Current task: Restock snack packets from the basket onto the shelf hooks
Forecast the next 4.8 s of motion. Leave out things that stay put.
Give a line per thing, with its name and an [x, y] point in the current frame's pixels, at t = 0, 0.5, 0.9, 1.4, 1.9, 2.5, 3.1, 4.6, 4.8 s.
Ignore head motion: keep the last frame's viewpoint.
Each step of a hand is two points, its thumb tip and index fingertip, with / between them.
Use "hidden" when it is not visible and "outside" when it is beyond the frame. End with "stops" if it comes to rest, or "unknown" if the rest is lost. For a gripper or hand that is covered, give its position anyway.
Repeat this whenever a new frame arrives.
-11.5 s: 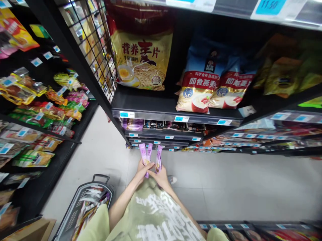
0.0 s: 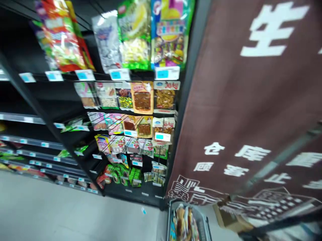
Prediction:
white and green hawthorn snack bag: hidden hidden hidden [98, 229] [113, 218] [119, 227] [136, 228] outside [133, 240]

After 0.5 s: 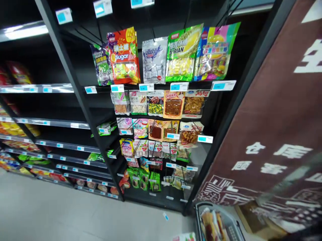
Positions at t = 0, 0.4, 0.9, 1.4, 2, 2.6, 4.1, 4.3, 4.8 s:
white and green hawthorn snack bag: hidden hidden [157, 224] [169, 215] [181, 221] [195, 224] [204, 240] [196, 234] [181, 194]

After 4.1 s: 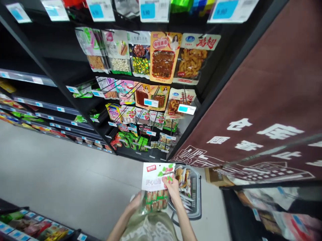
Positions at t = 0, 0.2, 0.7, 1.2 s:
white and green hawthorn snack bag: [157, 187] [153, 183] [151, 156] [149, 137]
left hand: [148, 190]/[151, 187] [137, 174]/[145, 177] [148, 149]/[149, 151] [147, 133]/[148, 134]
right hand: [163, 178]/[163, 178] [157, 177]/[158, 179] [158, 152]/[157, 154] [155, 133]/[155, 135]

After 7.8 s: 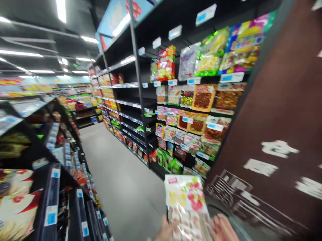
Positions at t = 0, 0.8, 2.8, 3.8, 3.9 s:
white and yellow hawthorn snack bag: [187, 209] [187, 200] [192, 221] stops
left hand: [177, 213]/[174, 210] [178, 205]/[175, 194] [178, 207]/[179, 205] [182, 212]/[179, 199] [181, 212]/[179, 199]
right hand: [221, 218]/[217, 210] [199, 235]/[202, 211] [204, 236]/[209, 223] [210, 234]/[212, 218] [211, 233]/[213, 219]

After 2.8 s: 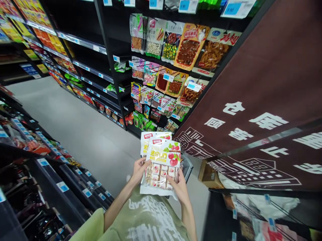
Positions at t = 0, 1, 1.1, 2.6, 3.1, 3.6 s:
white and yellow hawthorn snack bag: [161, 167] [162, 168] [162, 167] [176, 171] [173, 166] hidden
white and yellow hawthorn snack bag: [149, 144] hidden hidden [141, 155] [151, 164] [154, 164]
left hand: [151, 161]/[151, 159] [153, 164]/[151, 155] [153, 164]/[151, 155] [140, 156]/[134, 148] [145, 161]/[142, 148] [152, 166]/[149, 159]
right hand: [168, 175]/[172, 166] [173, 172]/[175, 162] [173, 172]/[176, 162] [179, 171]/[183, 170] [169, 173]/[169, 169] unknown

